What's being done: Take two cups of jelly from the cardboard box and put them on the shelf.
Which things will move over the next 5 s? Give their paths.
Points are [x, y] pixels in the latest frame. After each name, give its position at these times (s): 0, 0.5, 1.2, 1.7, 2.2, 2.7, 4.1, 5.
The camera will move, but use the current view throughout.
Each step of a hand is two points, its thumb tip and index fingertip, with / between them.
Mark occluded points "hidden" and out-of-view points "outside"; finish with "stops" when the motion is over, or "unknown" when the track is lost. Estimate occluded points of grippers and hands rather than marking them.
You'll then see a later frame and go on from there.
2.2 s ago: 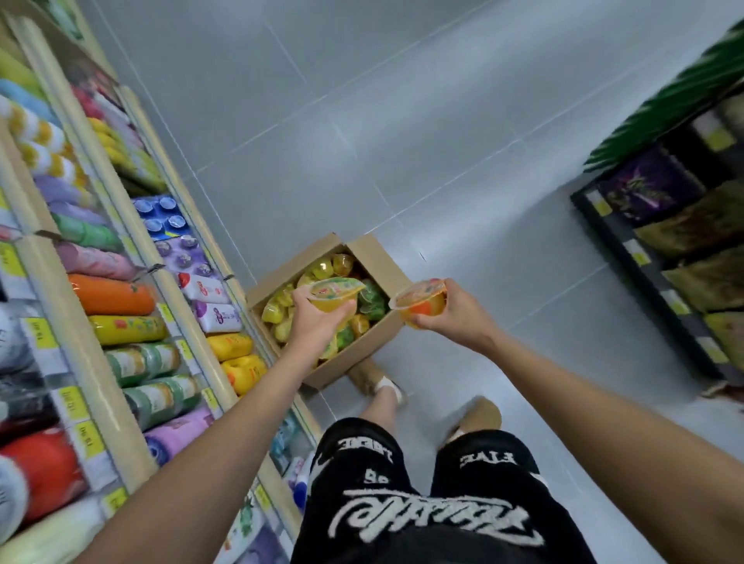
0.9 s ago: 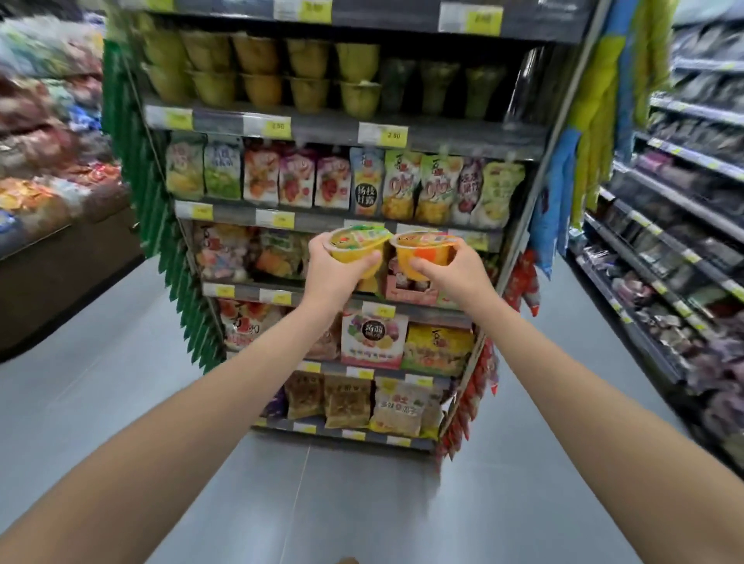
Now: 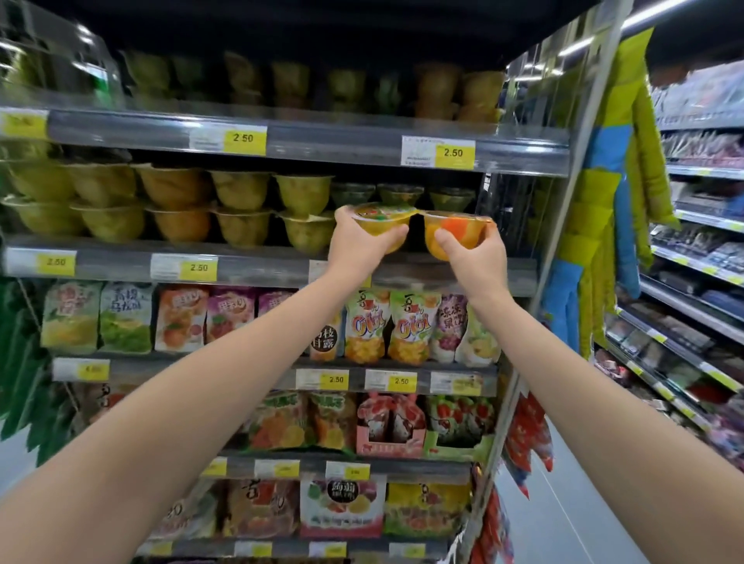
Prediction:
orange fruit jelly cup: [455, 234] [439, 208] [382, 195] [377, 195] stops
left hand: [407, 224]/[355, 206] [410, 234]/[368, 209] [380, 230]/[353, 230] [373, 229]/[351, 233] [362, 245]/[348, 228] [327, 370]/[318, 340] unknown
right hand: [436, 227]/[461, 220] [422, 203]/[436, 203] [368, 194]/[384, 185] [362, 195]/[380, 185] [387, 227]/[400, 214] [353, 382]/[353, 360] unknown

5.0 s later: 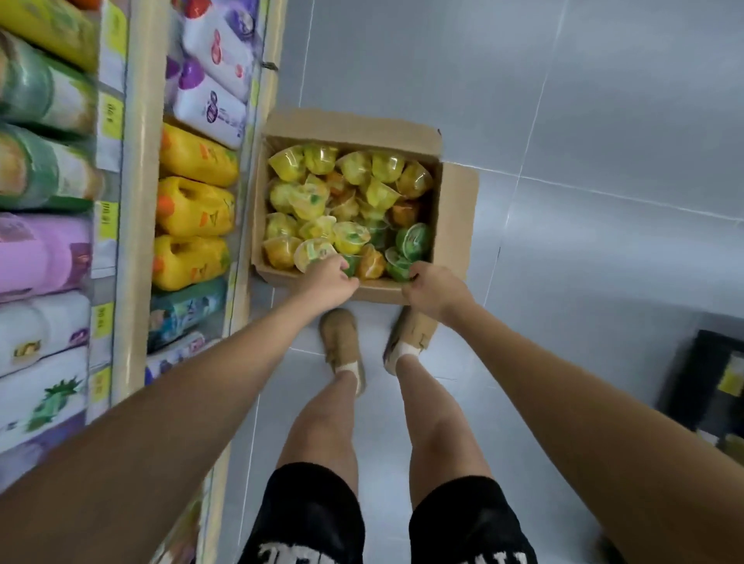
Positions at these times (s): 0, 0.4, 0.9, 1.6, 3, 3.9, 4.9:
green jelly cup: [399, 265] [399, 265] [399, 265] [362, 239] hidden hidden hidden
green jelly cup: [414, 241] [414, 241] [407, 243] [401, 224] hidden hidden hidden
left hand: [356, 277]/[346, 264] [398, 255]/[389, 244] [412, 271]/[393, 251] [372, 259]/[350, 222] unknown
right hand: [409, 284]/[410, 284] [411, 243]/[412, 231] [412, 243]/[395, 225] [392, 218]/[408, 205] unknown

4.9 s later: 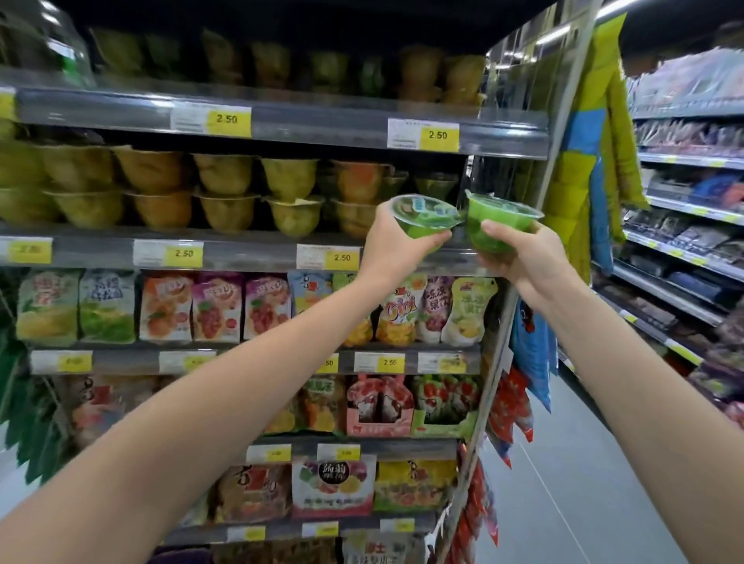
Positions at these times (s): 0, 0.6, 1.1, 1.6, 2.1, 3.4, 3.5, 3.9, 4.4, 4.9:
green jelly cup: [424, 220] [444, 209] [427, 216] [420, 219] [418, 219] hidden hidden hidden hidden hidden
green jelly cup: [500, 223] [490, 194] [448, 185] [427, 183] [424, 183] hidden hidden hidden hidden hidden
left hand: [449, 235]/[409, 205] [471, 217]/[439, 199] [428, 222]/[407, 207] [411, 227]/[400, 215] [414, 228]/[399, 217] outside outside unknown
right hand: [477, 224]/[487, 217] [477, 192]/[482, 185] [436, 186]/[439, 178] [411, 186]/[419, 177] [410, 187]/[420, 179] outside/[303, 561] outside outside unknown

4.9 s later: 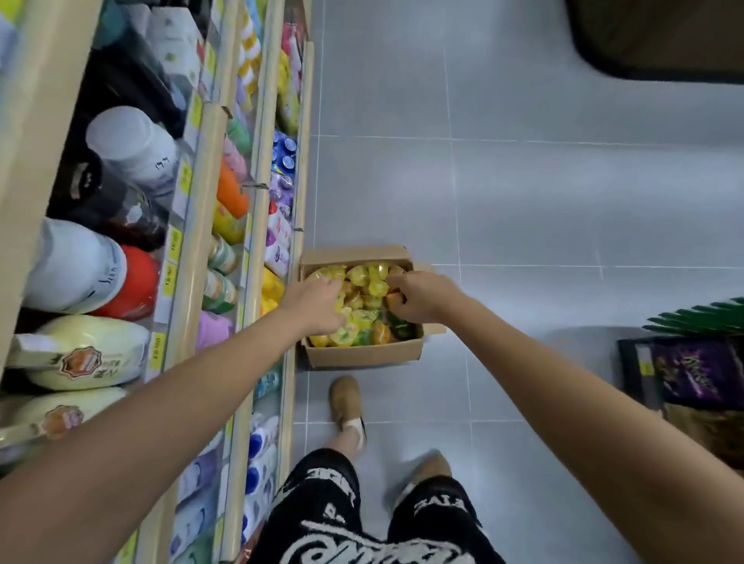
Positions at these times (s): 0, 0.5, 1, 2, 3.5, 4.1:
pale yellow jelly cup: [358, 274] [358, 274] [358, 274] [357, 274] [571, 339] outside
yellow jelly cup: [378, 287] [378, 287] [378, 287] [381, 288] [676, 435] outside
left hand: [348, 313]/[338, 286] [376, 291]/[365, 275] [374, 292]/[364, 280] [366, 269]/[357, 280] [580, 378]/[551, 319] outside
right hand: [393, 299]/[393, 283] [404, 277]/[401, 269] [392, 288]/[398, 286] [373, 285]/[380, 288] [639, 410]/[660, 406] outside

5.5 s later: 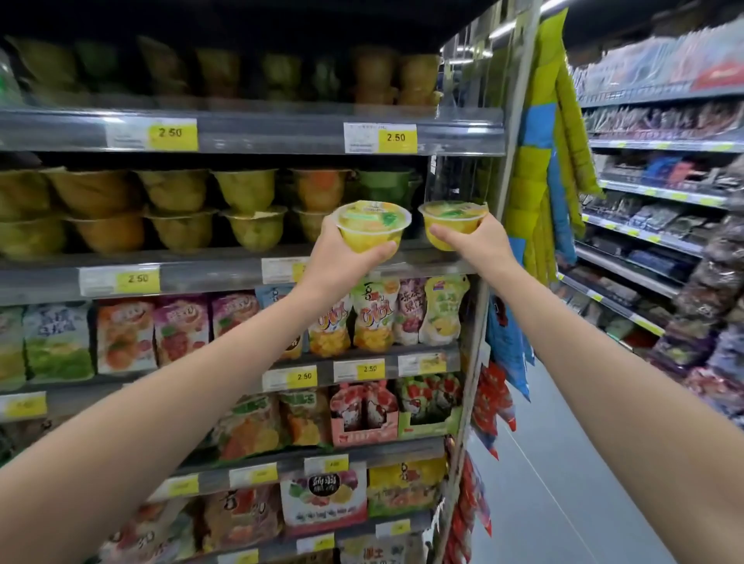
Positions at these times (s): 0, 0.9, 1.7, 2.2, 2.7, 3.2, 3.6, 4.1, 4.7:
pale yellow jelly cup: [372, 226] [455, 187] [450, 184] [447, 187] [447, 187] [447, 187] hidden hidden hidden
left hand: [393, 243]/[352, 207] [477, 202]/[434, 185] [470, 193]/[433, 176] [458, 214]/[421, 185] [419, 306]/[396, 276] outside unknown
right hand: [430, 224]/[457, 210] [434, 221]/[443, 207] [434, 220]/[445, 210] [449, 229]/[449, 215] [437, 297]/[439, 275] outside/[267, 513] unknown

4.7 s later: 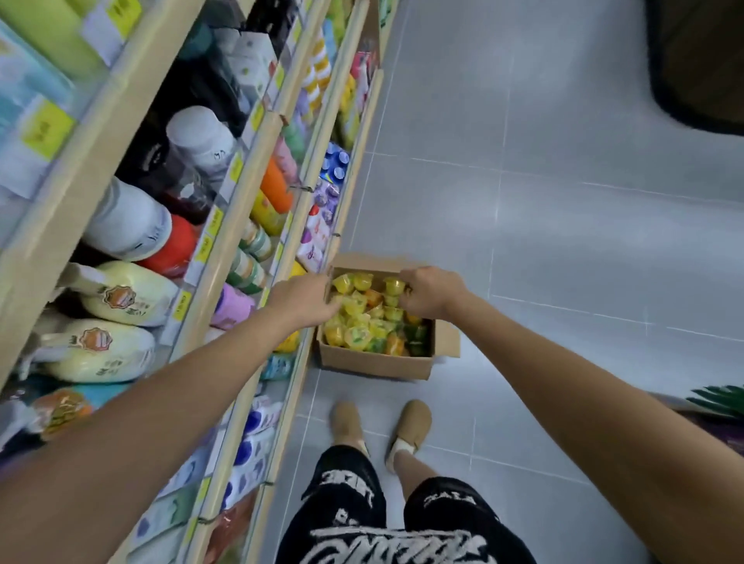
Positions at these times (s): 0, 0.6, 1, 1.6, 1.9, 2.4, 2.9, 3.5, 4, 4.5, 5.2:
yellow jelly cup: [343, 283] [343, 283] [343, 283] [343, 282] [344, 283] [359, 292] [403, 274] [662, 352] outside hidden hidden
yellow jelly cup: [363, 280] [363, 280] [363, 280] [363, 280] [365, 281] [386, 287] [447, 288] [701, 439] outside hidden hidden
left hand: [341, 298]/[325, 285] [350, 288]/[338, 281] [354, 295]/[344, 289] [354, 280]/[333, 286] [353, 281]/[335, 286] [365, 293]/[348, 289] [410, 278]/[396, 265] [657, 373]/[651, 333] outside unknown
right hand: [401, 291]/[401, 278] [369, 281]/[374, 274] [365, 289]/[372, 290] [358, 281]/[371, 285] [360, 276]/[370, 281] [380, 286]/[390, 285] [439, 284]/[453, 289] [688, 416]/[701, 443] outside unknown

